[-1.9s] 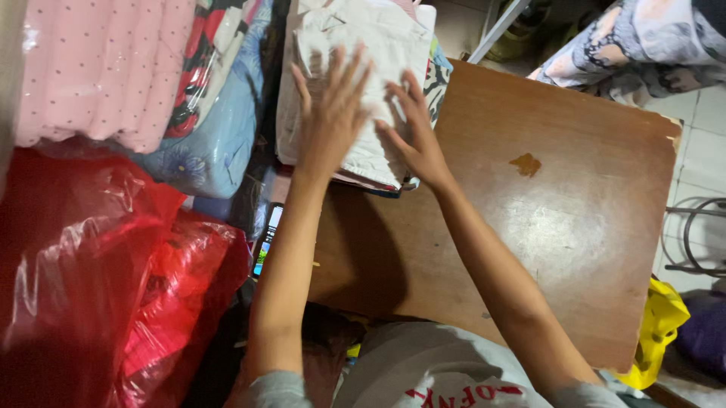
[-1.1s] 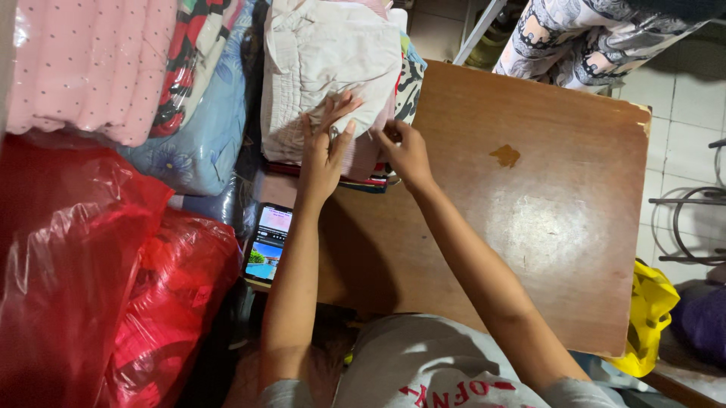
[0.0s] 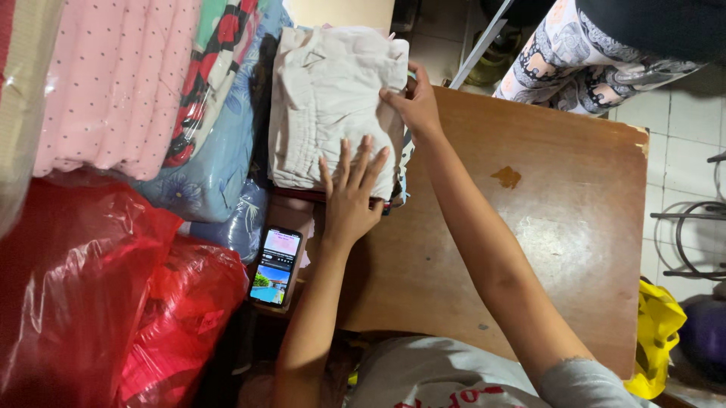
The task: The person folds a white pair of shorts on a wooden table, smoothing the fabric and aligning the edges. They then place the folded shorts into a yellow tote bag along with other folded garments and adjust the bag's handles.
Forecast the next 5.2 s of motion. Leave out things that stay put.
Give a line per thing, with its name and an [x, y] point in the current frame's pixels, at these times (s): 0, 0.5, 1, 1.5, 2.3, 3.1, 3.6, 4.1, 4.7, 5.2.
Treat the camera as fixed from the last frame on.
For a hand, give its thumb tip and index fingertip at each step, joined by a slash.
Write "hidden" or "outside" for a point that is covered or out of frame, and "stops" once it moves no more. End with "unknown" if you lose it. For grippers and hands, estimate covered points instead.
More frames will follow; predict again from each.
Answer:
yellow tote bag: [656, 334] [656, 334] [656, 334] [656, 334] [656, 334] outside outside [694, 315] [576, 271] [538, 263]
left hand: [378, 199]/[385, 148] [332, 104]/[326, 73] [327, 120]/[317, 87] [451, 261]/[444, 229] [573, 348]/[583, 314] [666, 360]/[645, 319] [682, 320]/[643, 281] [523, 259]/[522, 219] [426, 241]/[423, 230] [412, 233]/[409, 230]
right hand: [379, 90]/[396, 66] [333, 127]/[342, 80] [345, 143]/[368, 88] [444, 260]/[472, 225] [582, 338]/[600, 328] outside outside [673, 374]/[723, 348] [607, 325]/[647, 305] [578, 301]/[576, 294]

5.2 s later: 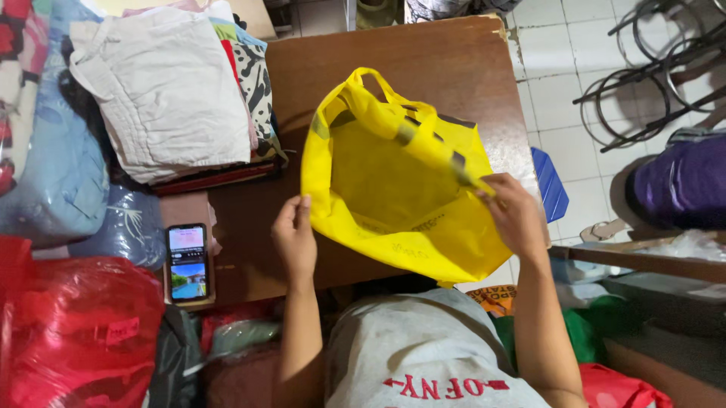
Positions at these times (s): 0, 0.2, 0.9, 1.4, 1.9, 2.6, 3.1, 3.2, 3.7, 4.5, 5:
yellow tote bag: [403, 179] [408, 182] [423, 188] [415, 180] [408, 177] [405, 158] [401, 165] [399, 176] [382, 193] [369, 158] [371, 158]
left hand: [308, 200]/[310, 198] [284, 199]/[293, 191] [316, 201]/[323, 201] [308, 209]/[284, 195] [301, 210]/[307, 201] [307, 203]/[312, 196] [284, 218]/[292, 205] [278, 216]/[286, 203] [392, 259]/[374, 232] [362, 277]/[373, 263] [343, 168]/[333, 141]
right hand: [483, 196]/[482, 191] [532, 158]/[517, 161] [543, 146]/[529, 145] [530, 163]/[550, 149] [521, 181]/[525, 167] [511, 149]/[521, 141] [524, 157]/[507, 151] [526, 159]/[506, 152] [433, 214]/[432, 171] [406, 36]/[382, 23] [406, 166]/[405, 148]

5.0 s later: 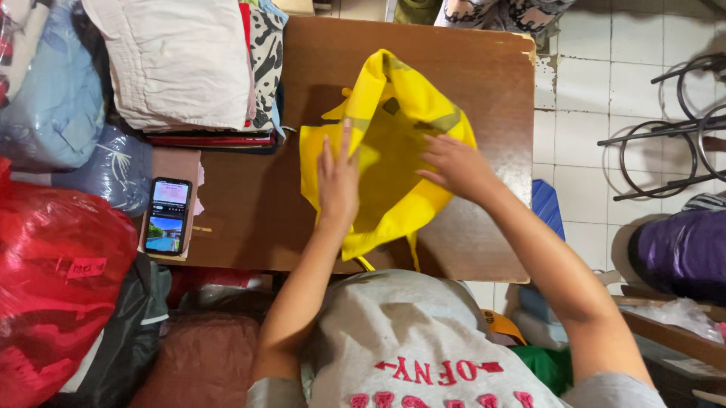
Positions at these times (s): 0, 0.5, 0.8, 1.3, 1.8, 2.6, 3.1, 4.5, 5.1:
stack of folded clothes topped with white shorts: [191, 68] [191, 68] [191, 68] [191, 68] [191, 68] [191, 68] [191, 68] [185, 55] [251, 139]
yellow tote bag: [388, 156] [404, 167] [400, 157] [398, 170] [391, 161] [420, 141] [395, 146] stops
left hand: [357, 160]/[353, 131] [313, 165]/[324, 134] [343, 158]/[363, 125] [322, 164]/[347, 120] [339, 219]/[344, 138] [336, 163]/[346, 123] [247, 209]/[226, 184] [214, 228]/[208, 212] [199, 206]/[214, 194]
right hand: [418, 173]/[421, 156] [464, 202]/[436, 141] [442, 199]/[421, 127] [445, 250]/[420, 162] [444, 227]/[425, 148] [494, 135]/[507, 99] [273, 170]/[269, 156] [276, 110]/[290, 110] [345, 201]/[339, 205]

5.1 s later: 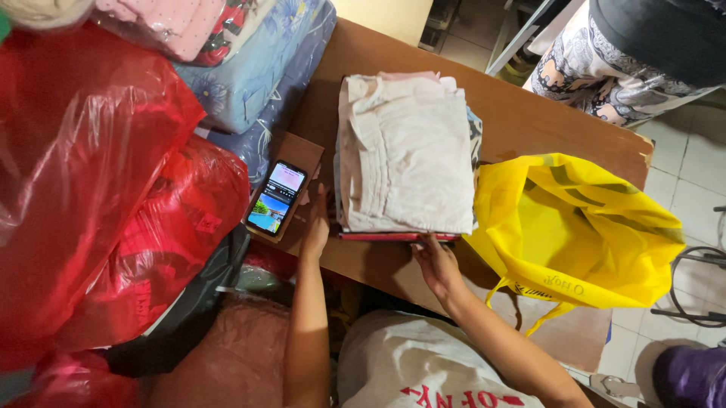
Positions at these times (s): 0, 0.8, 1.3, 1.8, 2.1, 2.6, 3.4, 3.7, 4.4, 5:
stack of folded clothes topped with white shorts: [406, 156] [407, 164] [405, 153] [395, 155] [392, 157] [389, 156] [439, 182] [449, 180] [427, 178] [424, 189]
left hand: [318, 193]/[324, 185] [327, 207]/[325, 195] [420, 165]/[412, 113] [411, 169]/[404, 121] [409, 167]/[400, 117] [387, 126]/[376, 74] [392, 165]/[379, 147] [460, 220]/[489, 209] [484, 198]/[507, 189] [340, 123]/[339, 142]
right hand: [432, 235]/[425, 236] [472, 224]/[479, 225] [427, 249]/[425, 250] [408, 256]/[411, 245] [394, 248]/[399, 233] [391, 217]/[386, 213] [445, 230]/[495, 226] [447, 239]/[510, 230] [453, 240]/[493, 220] [467, 240]/[493, 221]

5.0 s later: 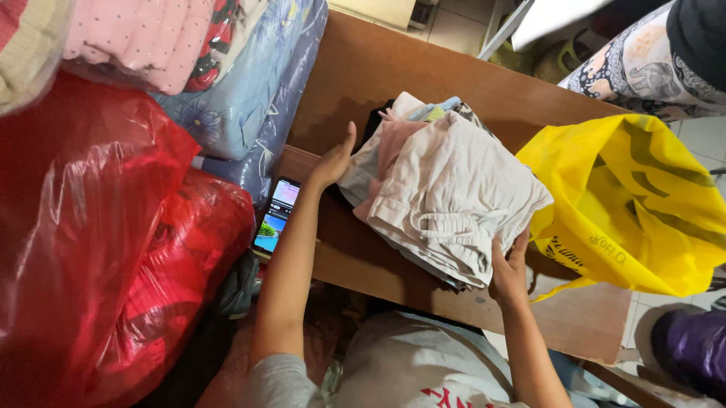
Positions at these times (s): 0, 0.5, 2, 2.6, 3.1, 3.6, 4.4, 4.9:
stack of folded clothes topped with white shorts: [448, 193] [447, 189] [601, 266] outside [672, 238] [685, 228] [663, 219] [661, 238]
yellow tote bag: [624, 204] [624, 204] [624, 204] [624, 204] [624, 204] [624, 204] [559, 263] [572, 290]
left hand: [351, 129]/[351, 145] [370, 138]/[365, 167] [468, 265]/[442, 180] [701, 232]/[652, 166] [620, 214]/[573, 167] [531, 246]/[516, 240] [516, 275]/[516, 284] [494, 278]/[491, 271]
right hand: [495, 238]/[521, 216] [494, 237]/[520, 215] [621, 322]/[712, 283] outside [685, 280]/outside [637, 311]/[651, 311] [552, 266]/[565, 247] [525, 281]/[520, 255]

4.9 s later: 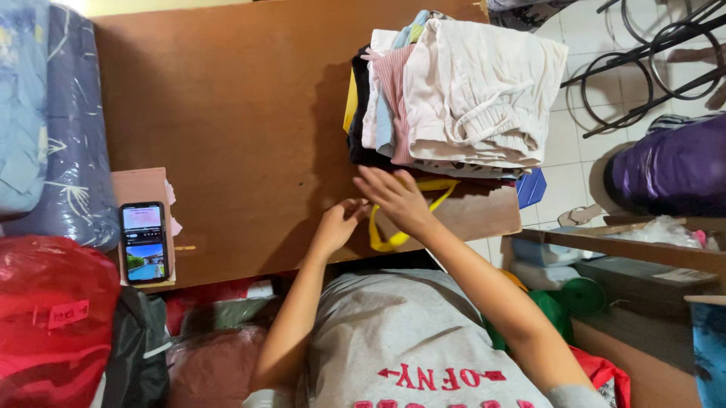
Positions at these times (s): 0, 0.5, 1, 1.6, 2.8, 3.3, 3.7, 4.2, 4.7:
stack of folded clothes topped with white shorts: [463, 96] [465, 92] [464, 80] [464, 82] [460, 86] [458, 94] stops
yellow tote bag: [422, 184] [422, 184] [353, 100] [353, 102] [344, 111] [346, 116] [356, 133] [364, 127] [369, 155]
left hand: [364, 209]/[363, 204] [363, 189]/[363, 180] [399, 152]/[376, 135] [382, 144]/[366, 137] [357, 149]/[358, 140] [360, 152]/[351, 138] [363, 154]/[356, 152] [394, 176]/[384, 156] [413, 205]/[422, 185]
right hand: [383, 198]/[363, 178] [371, 152]/[358, 141] [373, 139]/[360, 125] [375, 143]/[357, 120] [382, 148]/[365, 128] [364, 142]/[364, 132] [416, 194]/[417, 189] [490, 185]/[498, 181] [522, 168]/[503, 166]

